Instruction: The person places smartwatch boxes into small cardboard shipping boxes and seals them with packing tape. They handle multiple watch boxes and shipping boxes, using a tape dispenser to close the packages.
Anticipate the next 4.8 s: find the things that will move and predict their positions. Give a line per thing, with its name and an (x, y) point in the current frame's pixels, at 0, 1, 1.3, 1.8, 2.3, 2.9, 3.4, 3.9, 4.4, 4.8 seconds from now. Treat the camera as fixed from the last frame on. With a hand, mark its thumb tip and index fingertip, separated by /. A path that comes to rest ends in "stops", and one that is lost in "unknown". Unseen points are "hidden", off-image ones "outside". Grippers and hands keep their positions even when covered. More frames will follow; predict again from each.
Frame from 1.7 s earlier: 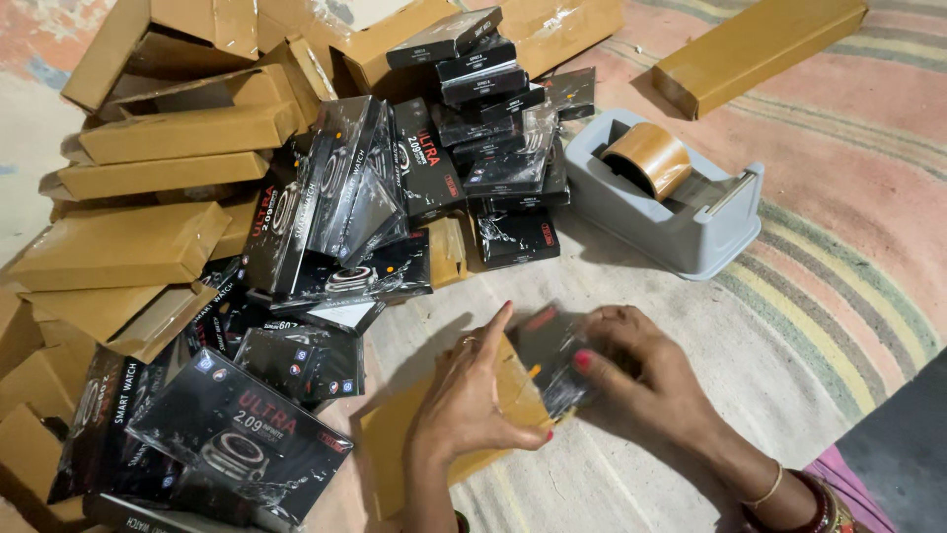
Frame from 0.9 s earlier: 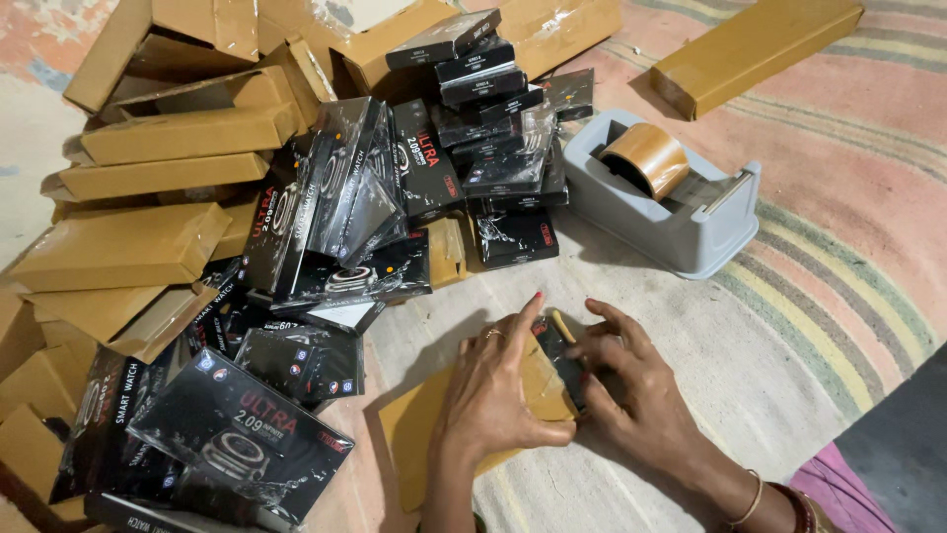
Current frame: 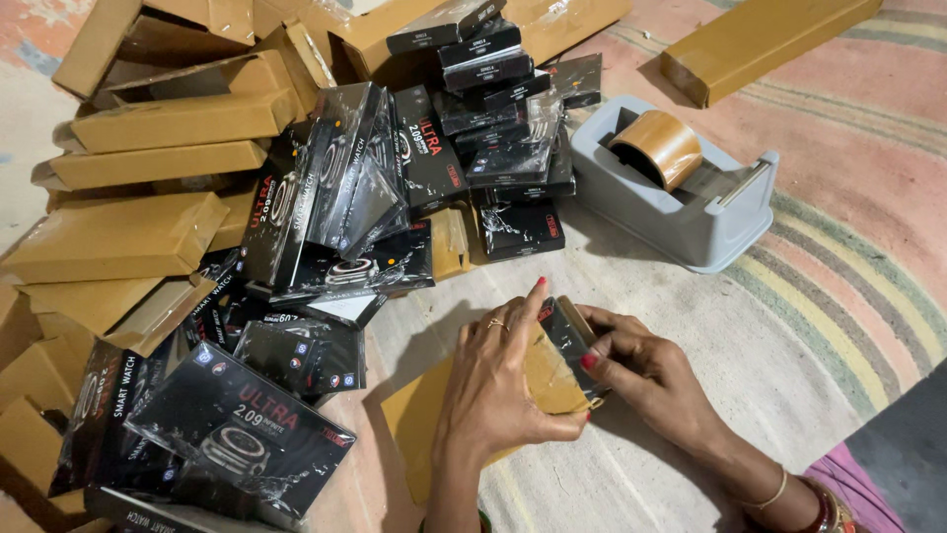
strip of clear packing tape: hidden hidden hidden hidden hidden hidden hidden (747, 181) (767, 231) (602, 319)
left hand: (580, 420)/(536, 274) (577, 426)/(548, 280) (579, 417)/(561, 313) (587, 388)/(544, 306) (585, 402)/(539, 269) (561, 405)/(550, 332) (577, 401)/(546, 339) (577, 403)/(547, 340) (569, 412)/(547, 328) (567, 414)/(542, 336)
right hand: (592, 362)/(584, 370) (580, 375)/(570, 378) (593, 343)/(612, 334) (598, 348)/(601, 312) (581, 365)/(581, 349) (589, 372)/(581, 337) (706, 167)/(725, 186) (794, 178)/(791, 181) (790, 215)/(803, 223) (613, 333)/(608, 327)

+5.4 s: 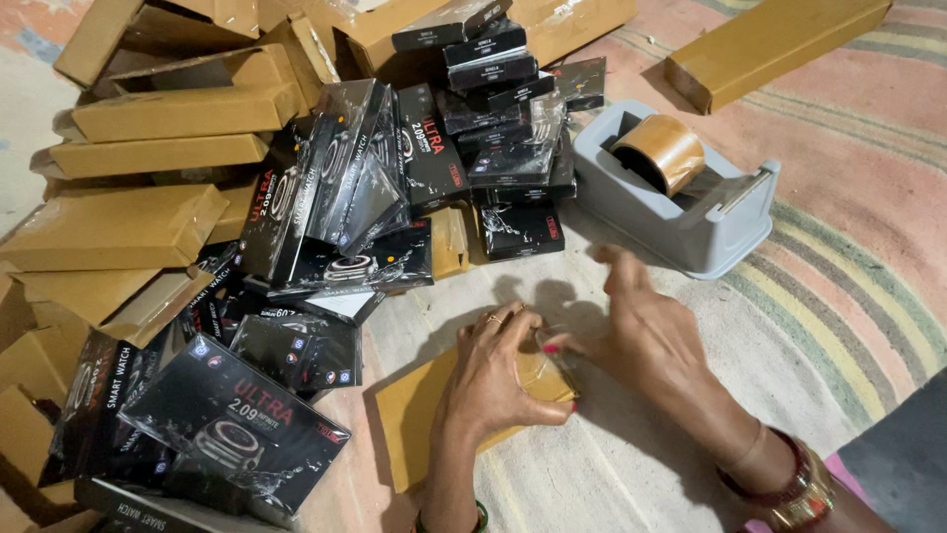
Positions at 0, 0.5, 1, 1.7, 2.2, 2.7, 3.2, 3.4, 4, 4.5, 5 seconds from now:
brown cardboard shipping box: (472, 401) (464, 402) (462, 407) (468, 392) (466, 387) (524, 340) (522, 342) (532, 333) (534, 329) (523, 340) (532, 336)
left hand: (559, 414)/(534, 327) (545, 407)/(530, 289) (545, 408)/(538, 323) (416, 410)/(374, 392) (420, 408)/(372, 382) (398, 401)/(383, 365) (473, 363)/(430, 328) (476, 363)/(436, 323) (493, 358)/(440, 317) (468, 361)/(437, 318) (451, 371)/(426, 318)
right hand: (559, 344)/(607, 260) (538, 418)/(538, 335) (532, 428)/(528, 351) (517, 368)/(526, 297) (528, 368)/(530, 275) (611, 268)/(583, 250) (571, 305)/(566, 262) (588, 291)/(591, 259) (582, 294)/(579, 249) (581, 310)/(579, 260) (596, 292)/(593, 253)

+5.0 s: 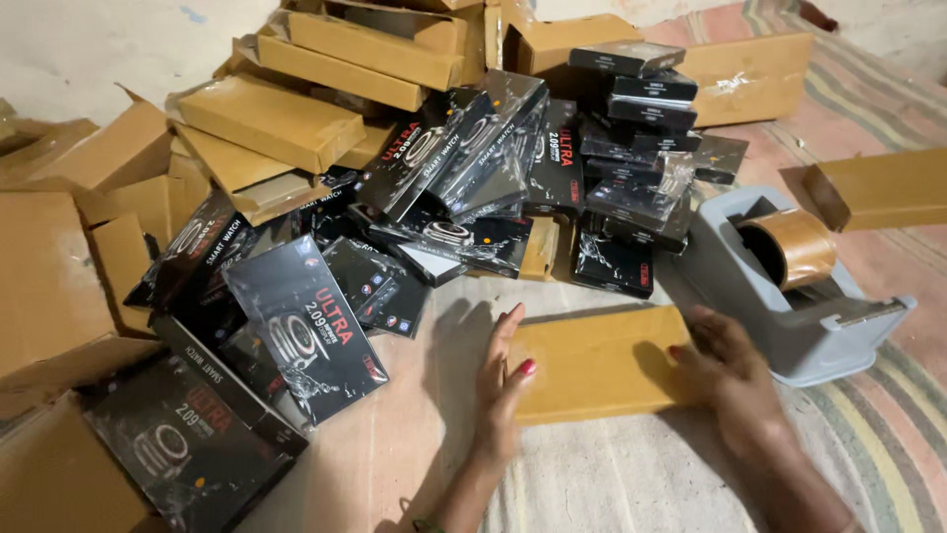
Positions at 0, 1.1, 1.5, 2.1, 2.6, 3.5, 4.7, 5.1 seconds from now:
brown cardboard shipping box: (599, 364) (841, 256) outside stops
black smartwatch box: (454, 238) (454, 238) (454, 238) (471, 245) (531, 257) (613, 302) (706, 247) (683, 257)
brown cardboard shipping box: (269, 123) (269, 123) (269, 123) (269, 123) (267, 125) (272, 141) (498, 421) (510, 442)
left hand: (525, 363)/(513, 307) (470, 339)/(461, 315) (469, 332)/(456, 309) (457, 328)/(452, 308) (325, 158)/(296, 154) (262, 168)/(285, 181) (583, 477)/(591, 343) (570, 426)/(564, 349)

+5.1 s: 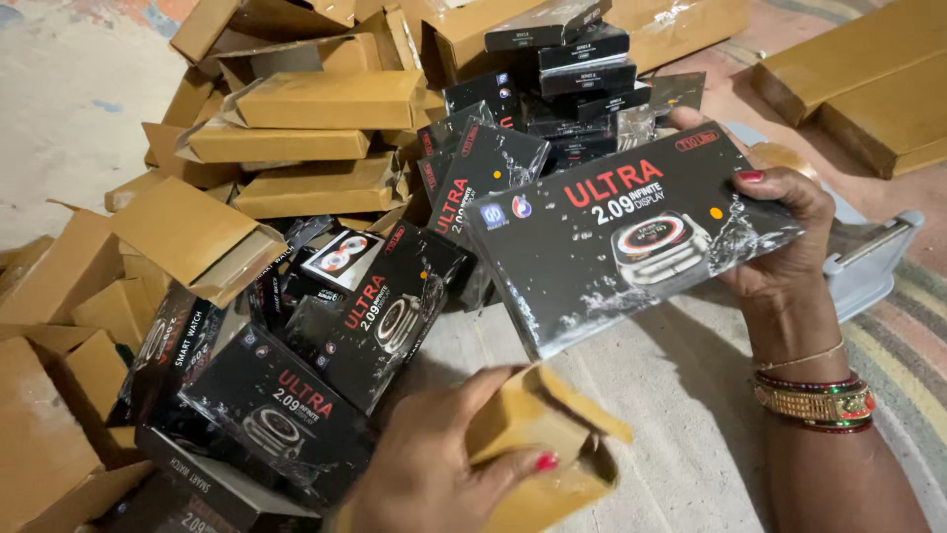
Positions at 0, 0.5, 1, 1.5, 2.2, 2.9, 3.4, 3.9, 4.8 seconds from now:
black smartwatch box: (633, 237) (645, 281) (646, 262) (634, 280) (665, 330) (582, 376) (570, 402) (602, 409) (598, 413)
brown cardboard shipping box: (496, 471) (488, 459) (492, 437) (482, 435) (470, 452) (466, 451) (469, 454) (491, 460) (495, 458)
left hand: (543, 451)/(524, 367) (560, 406)/(551, 381) (603, 413)/(531, 336) (603, 426)/(524, 339) (594, 447)/(519, 326) (573, 468)/(527, 321) (584, 474)/(544, 326) (603, 488)/(561, 327) (608, 493)/(561, 328)
right hand: (746, 179)/(687, 124) (725, 194)/(706, 144) (710, 197)/(691, 154) (691, 204)/(681, 168) (757, 296)/(786, 243) (653, 337)/(650, 305) (607, 416)/(586, 389) (617, 406)/(623, 412) (607, 408)/(594, 413)

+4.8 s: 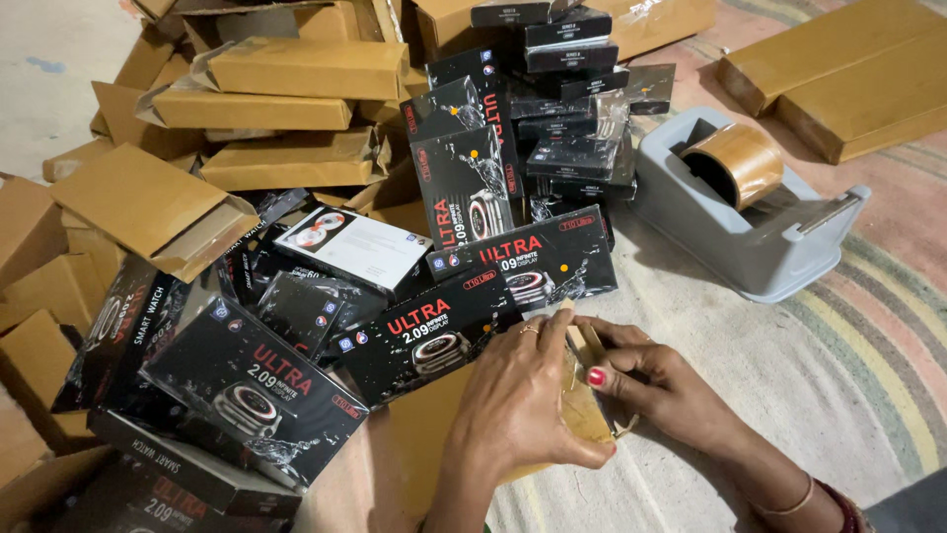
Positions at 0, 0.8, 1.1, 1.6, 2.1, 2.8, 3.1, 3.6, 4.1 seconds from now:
strip of clear packing tape: hidden hidden hidden hidden hidden hidden hidden (818, 215) (841, 220)
left hand: (600, 456)/(551, 301) (604, 424)/(578, 329) (609, 431)/(562, 298) (593, 444)/(541, 292) (593, 446)/(543, 297) (586, 442)/(557, 345) (587, 440)/(561, 351) stops
right hand: (595, 378)/(582, 384) (617, 348)/(625, 315) (598, 371)/(599, 336) (588, 378)/(585, 367) (591, 377)/(582, 357) (732, 289)/(755, 260) (797, 194)/(813, 201) (858, 197)/(862, 209) (896, 202)/(889, 203)

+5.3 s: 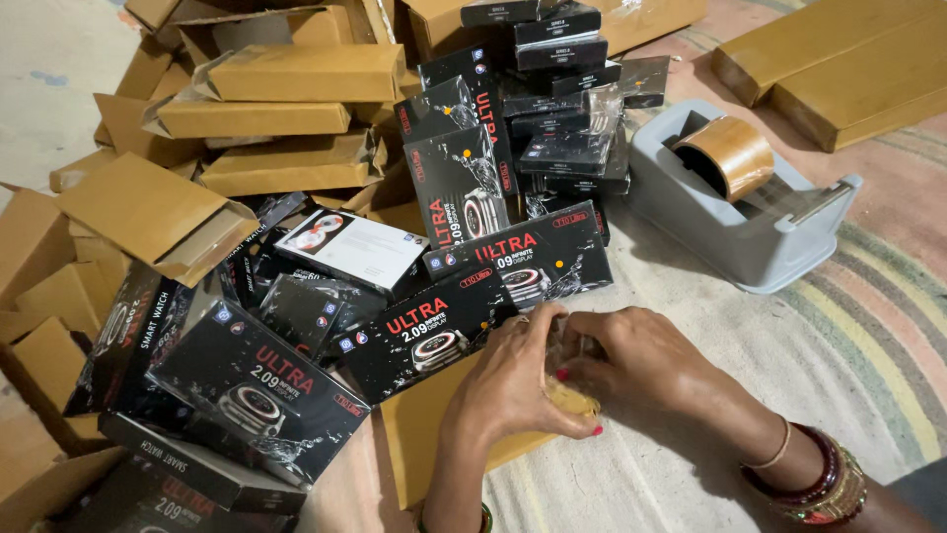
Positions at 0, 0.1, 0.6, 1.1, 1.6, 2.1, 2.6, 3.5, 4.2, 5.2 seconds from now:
brown cardboard shipping box: (482, 415) (481, 415) (480, 415) (467, 421) (472, 427) (478, 429) (671, 396) (837, 23) (758, 38) (758, 38)
black smartwatch box: (425, 333) (425, 333) (425, 333) (425, 333) (425, 333) (425, 333) (425, 333) (425, 333) (410, 329) (484, 328)
brown cardboard shipping box: (155, 216) (155, 216) (155, 216) (155, 216) (155, 216) (155, 216) (155, 216) (155, 216) (155, 216) (156, 196)
left hand: (588, 433)/(554, 306) (587, 435)/(552, 303) (563, 436)/(557, 290) (555, 439)/(562, 300) (560, 431)/(529, 317) (467, 467)/(385, 430) (518, 452)/(496, 401) (436, 321)/(397, 299) (397, 335)/(358, 323) (222, 223)/(154, 215)
right hand: (573, 374)/(571, 336) (575, 369)/(583, 294) (554, 433)/(542, 356) (552, 439)/(544, 363) (563, 439)/(565, 401) (584, 425)/(576, 377) (732, 426)/(755, 365) outside (466, 336)/(457, 285) (517, 303)/(500, 284)

